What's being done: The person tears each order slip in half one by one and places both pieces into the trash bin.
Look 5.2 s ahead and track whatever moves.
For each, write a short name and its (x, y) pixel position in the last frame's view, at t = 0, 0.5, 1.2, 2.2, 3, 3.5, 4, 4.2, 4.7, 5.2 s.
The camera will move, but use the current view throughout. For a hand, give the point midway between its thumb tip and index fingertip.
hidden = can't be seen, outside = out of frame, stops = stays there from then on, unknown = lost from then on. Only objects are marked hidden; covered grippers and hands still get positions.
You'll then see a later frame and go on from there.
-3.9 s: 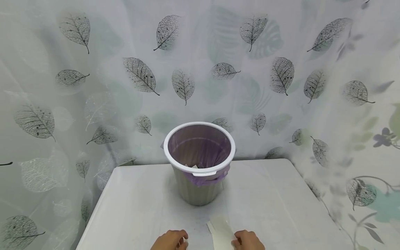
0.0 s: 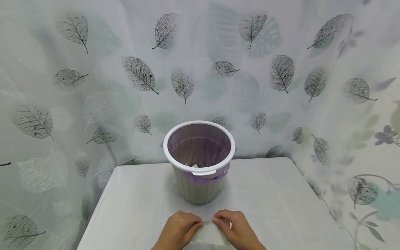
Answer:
white paper order slip: (208, 233) (208, 234) (209, 233) (214, 227) (219, 223) (224, 217) (223, 208) (222, 201) (214, 183) (212, 165)
half of a white order slip: hidden hidden hidden hidden (197, 224) (192, 222) (192, 214) (192, 207) (192, 187) (191, 170)
left hand: (205, 225) (204, 224) (204, 223) (202, 219) (197, 216) (192, 213) (191, 205) (191, 199) (190, 180) (190, 162)
right hand: (214, 222) (214, 221) (214, 220) (217, 215) (221, 211) (226, 205) (225, 195) (224, 189) (217, 172) (217, 154)

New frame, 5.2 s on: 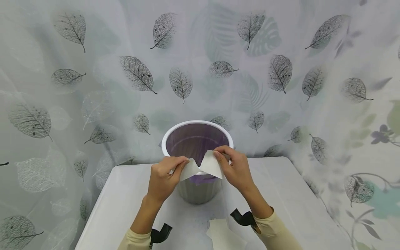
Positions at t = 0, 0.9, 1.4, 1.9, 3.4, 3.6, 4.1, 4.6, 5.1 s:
white paper order slip: (211, 165) (206, 147) (207, 148) hidden hidden hidden hidden hidden hidden
half of a white order slip: (190, 169) (188, 149) (190, 148) hidden hidden hidden hidden hidden hidden
left hand: (189, 162) (187, 142) (189, 144) (188, 145) (185, 197) (189, 201) (200, 215) (205, 223) (207, 227)
right hand: (215, 154) (212, 140) (212, 141) (212, 142) (230, 192) (229, 197) (225, 208) (226, 220) (227, 228)

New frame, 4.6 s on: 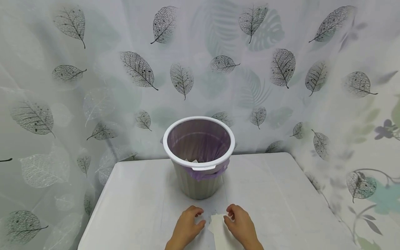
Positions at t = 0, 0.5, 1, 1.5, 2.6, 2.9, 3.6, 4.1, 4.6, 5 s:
white paper order slip: (224, 233) (224, 233) (223, 232) (224, 231) (230, 219) (225, 216) (220, 223) (214, 214) stops
left hand: (206, 218) (208, 223) (209, 224) (209, 223) (210, 214) (211, 210) (215, 212) (205, 207) (207, 199) (209, 196)
right hand: (227, 216) (228, 223) (228, 231) (229, 232) (237, 219) (230, 216) (220, 221) (221, 214) (224, 210) (220, 211)

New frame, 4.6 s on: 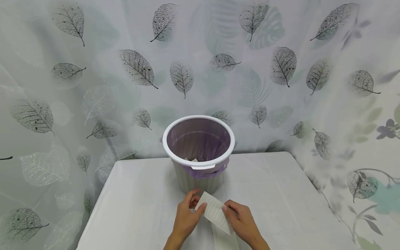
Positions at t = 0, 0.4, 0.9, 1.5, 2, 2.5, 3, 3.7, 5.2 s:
white paper order slip: (214, 211) (213, 213) (215, 219) (216, 222) (217, 220) (219, 217) (219, 216) (223, 213) (233, 209)
left hand: (206, 198) (209, 196) (217, 210) (218, 215) (217, 213) (215, 209) (214, 208) (213, 206) (205, 198)
right hand: (223, 210) (219, 211) (217, 213) (218, 216) (220, 212) (224, 208) (224, 206) (227, 202) (235, 197)

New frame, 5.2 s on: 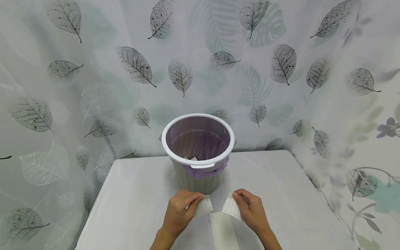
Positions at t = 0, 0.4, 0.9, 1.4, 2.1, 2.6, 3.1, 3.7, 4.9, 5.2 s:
white paper order slip: (232, 208) (232, 199) (227, 177) (220, 157) (207, 147) (204, 150) (201, 154) (200, 155) hidden hidden
half of a white order slip: (204, 206) (199, 196) (191, 176) (190, 154) (187, 149) (191, 153) (190, 156) hidden hidden hidden
left hand: (204, 197) (199, 187) (188, 170) (185, 153) (189, 151) (189, 154) (189, 154) (187, 154) (187, 179) (191, 189)
right hand: (234, 195) (236, 186) (233, 170) (228, 153) (210, 144) (206, 147) (204, 149) (204, 150) (226, 165) (232, 173)

